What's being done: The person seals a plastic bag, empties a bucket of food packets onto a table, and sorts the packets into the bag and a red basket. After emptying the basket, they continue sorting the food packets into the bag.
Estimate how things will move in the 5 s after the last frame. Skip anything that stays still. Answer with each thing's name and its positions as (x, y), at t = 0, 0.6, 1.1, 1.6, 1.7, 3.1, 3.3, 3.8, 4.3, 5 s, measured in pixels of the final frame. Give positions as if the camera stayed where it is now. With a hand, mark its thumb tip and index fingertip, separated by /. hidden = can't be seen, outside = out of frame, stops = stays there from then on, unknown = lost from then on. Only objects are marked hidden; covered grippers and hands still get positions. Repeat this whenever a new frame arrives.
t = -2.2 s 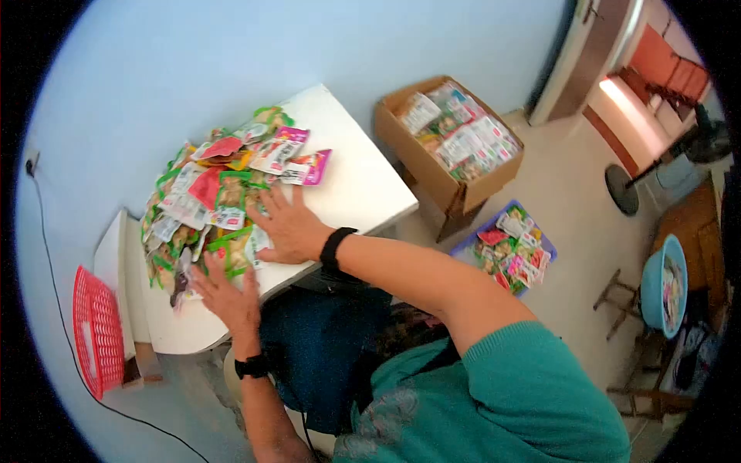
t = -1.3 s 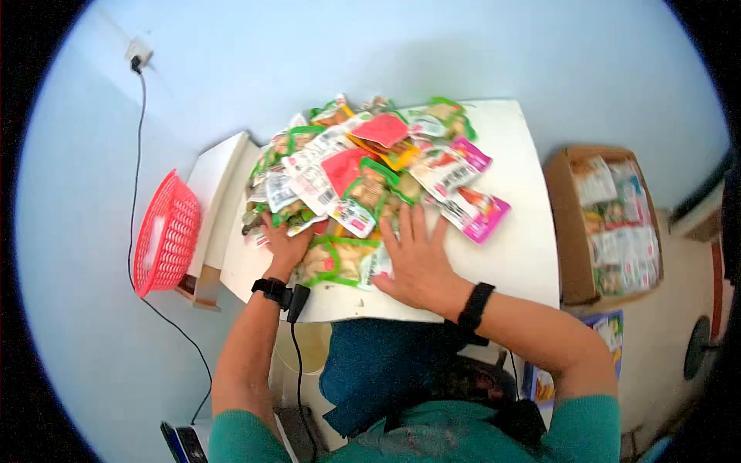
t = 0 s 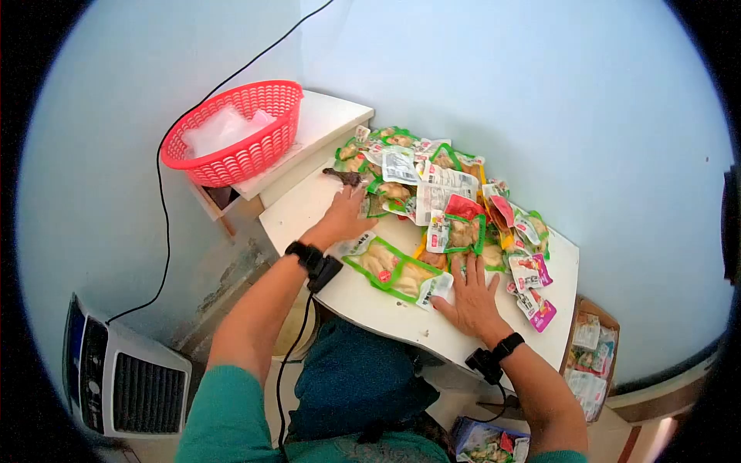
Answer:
red plastic basket: (235, 133) (235, 133) (235, 133) (235, 133) (237, 132) (260, 153) (253, 152) (255, 155) (349, 266) (396, 365)
stack of clear zip bags: (225, 130) (225, 130) (225, 130) (214, 133) (215, 132) (248, 154) (246, 153) (247, 155) (341, 258) (392, 356)
pink face mask: (264, 119) (264, 119) (264, 119) (265, 121) (267, 121) (301, 145) (300, 143) (304, 145) (422, 288) (454, 377)
pile of assorted snack packets: (440, 199) (428, 195) (460, 227) stops
left hand: (378, 228)/(363, 184) (420, 257)/(403, 215) (391, 245)/(381, 229) (248, 150)/(250, 140) (245, 152)/(249, 144) (189, 149)/(169, 122) (169, 174)/(134, 167) (191, 219)/(196, 204) (224, 342)/(240, 307) (280, 350)/(262, 307)
right hand: (434, 301)/(458, 258) (435, 299)/(467, 256) (440, 297)/(468, 254) (440, 297)/(469, 255) (440, 297)/(468, 255) (442, 296)/(467, 255) (443, 295)/(468, 255) (445, 294)/(470, 258) (521, 319)/(481, 319) (480, 433)/(484, 407)

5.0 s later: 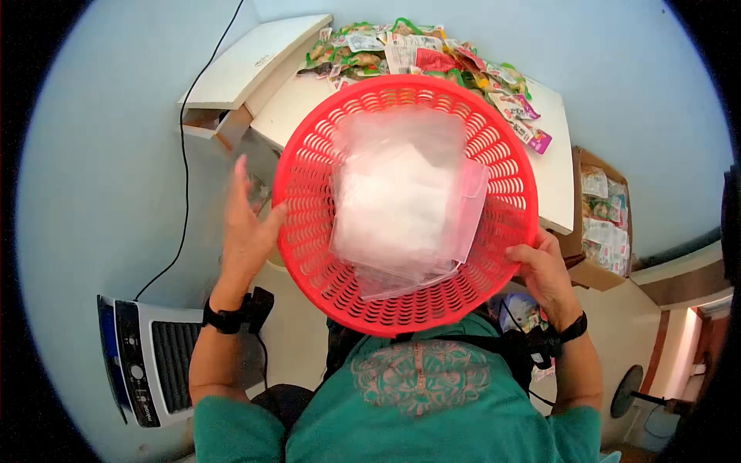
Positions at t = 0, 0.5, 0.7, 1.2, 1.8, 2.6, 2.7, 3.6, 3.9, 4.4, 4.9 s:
stack of clear zip bags: (397, 191) (396, 196) (396, 197) (395, 198) (395, 197) (399, 198) (399, 197) (398, 206) (397, 208) (403, 223) (388, 238)
left hand: (285, 203)/(260, 164) (387, 229)/(398, 187) (385, 222)/(397, 187) (383, 218)/(389, 197) (379, 208)/(379, 200) (379, 160)/(384, 131) (382, 154)/(383, 136) (377, 171)/(382, 151) (366, 177)/(379, 157) (360, 222)/(374, 209) (367, 269)/(370, 251)

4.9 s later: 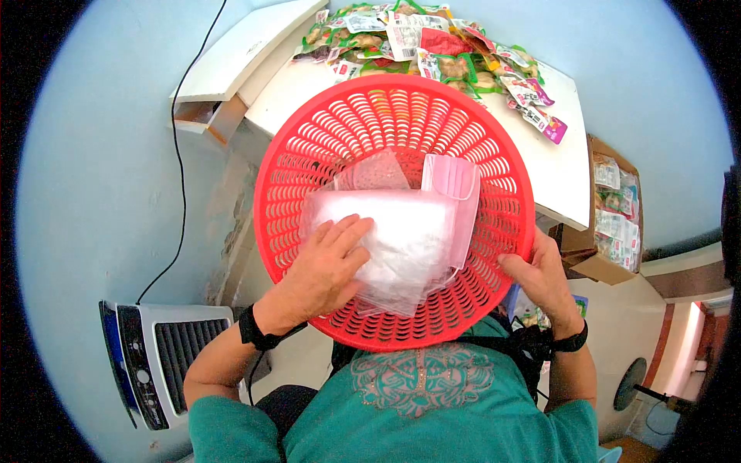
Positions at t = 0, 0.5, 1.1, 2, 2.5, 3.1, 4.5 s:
red plastic basket: (394, 213) (394, 211) (397, 209) (422, 179) (432, 168) (433, 167) (436, 175)
stack of clear zip bags: (382, 241) (389, 246) (383, 257) (200, 101) (224, 110) (267, 95) (266, 103)
single clear zip bag: (373, 179) (383, 176) (378, 202) (402, 200) (414, 194) (415, 189) (391, 112)
pink face mask: (456, 208) (454, 207) (450, 206) (485, 192) (490, 195) stops
left hand: (358, 277)/(361, 258) (376, 231)/(378, 187) (343, 254)/(346, 237) (162, 121)/(172, 111) (189, 109)/(203, 99) (250, 96)/(252, 98) (349, 63)/(356, 54)
right hand: (503, 258)/(498, 225) (504, 255)/(498, 221) (505, 252)/(499, 220) (560, 249)/(555, 218) (564, 250)/(561, 217) (562, 245)/(561, 216) (563, 243)/(552, 221)

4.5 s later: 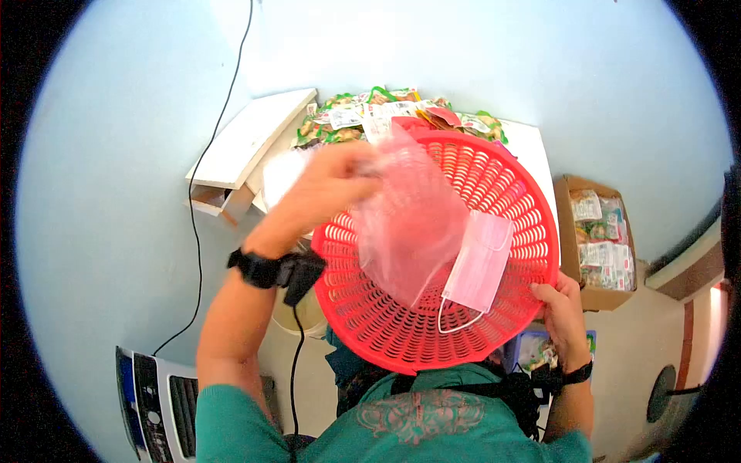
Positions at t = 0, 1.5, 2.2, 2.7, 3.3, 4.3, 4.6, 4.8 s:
red plastic basket: (437, 251) (306, 96) (259, 98) stops
single clear zip bag: (405, 216) (315, 176) (283, 135) (315, 172) (467, 283) (408, 207) (417, 208) (422, 202)
left hand: (376, 184)/(380, 176) (255, 133)/(255, 138) (242, 110)/(250, 112) (288, 120)/(304, 115) (432, 207)/(444, 200) (350, 192)/(346, 195) (394, 194)/(386, 184) (464, 214)/(453, 203)
right hand: (535, 285)/(526, 270) (534, 252)/(550, 235) (530, 251)/(539, 232) (529, 249)/(539, 231) (520, 271)/(504, 273) (455, 192)/(456, 201) stops

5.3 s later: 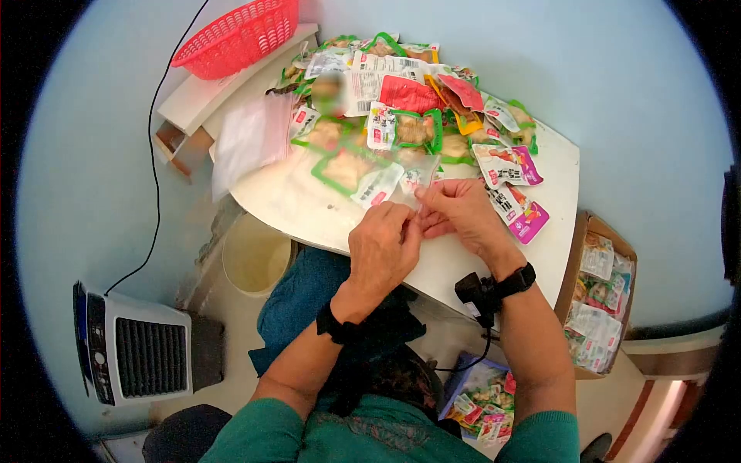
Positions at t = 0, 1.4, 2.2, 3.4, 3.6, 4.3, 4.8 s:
green-edged snack packet: (411, 169) (411, 169) (411, 169) (463, 169) (446, 203) (350, 205) (345, 204)
left hand: (415, 220)/(409, 221) (407, 228)/(401, 218) (360, 209)/(355, 202) (380, 196)/(373, 185) (389, 188)/(383, 179) (412, 208)/(408, 195) (409, 216)/(401, 206)
right hand: (419, 190)/(422, 207) (416, 199)/(429, 197) (407, 225)/(397, 222) (504, 150)/(488, 150) (470, 181)/(455, 185) (397, 219)/(391, 221) (459, 160)/(449, 154)

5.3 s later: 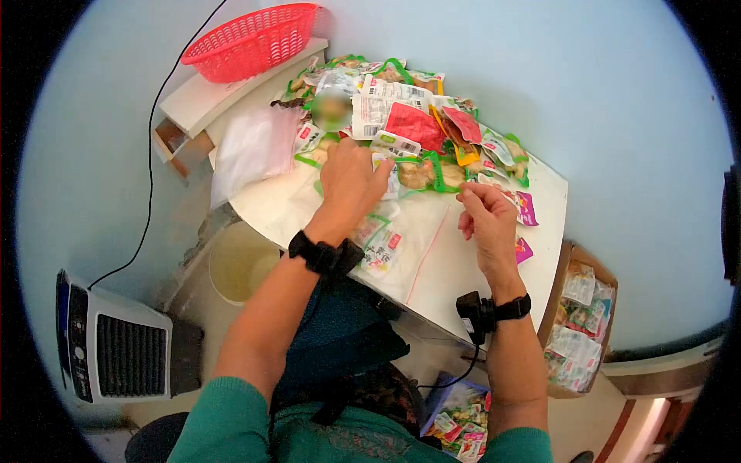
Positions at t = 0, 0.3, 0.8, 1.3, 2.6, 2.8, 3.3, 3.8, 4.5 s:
single clear zip bag: (388, 237) (388, 233) (379, 225) (377, 229) (382, 231) (380, 228) (374, 223) (369, 224) (370, 217)
green-edged snack packet: (373, 241) (377, 238) (357, 230) (358, 236) (359, 234) (352, 231) (345, 230) (337, 231) (336, 231)
green-edged snack packet: (406, 175) (415, 173) (431, 181) (451, 192) (479, 198) (484, 199) (449, 280) (401, 255) (379, 223)
left hand: (385, 166)/(369, 162) (400, 150)/(389, 151) (477, 200)/(475, 192) (484, 236)/(492, 222) (412, 267)/(411, 266) (406, 258)/(405, 256) (409, 253)/(408, 246) (422, 271)/(427, 256) (419, 277)/(424, 263)
right hand: (467, 188)/(460, 190) (469, 188)/(462, 188) (490, 175)/(462, 197) (488, 191)/(481, 192) (505, 190)/(499, 180) (510, 192)/(507, 183) (480, 270)/(475, 260) (446, 271)/(437, 251) (416, 232)/(409, 236)

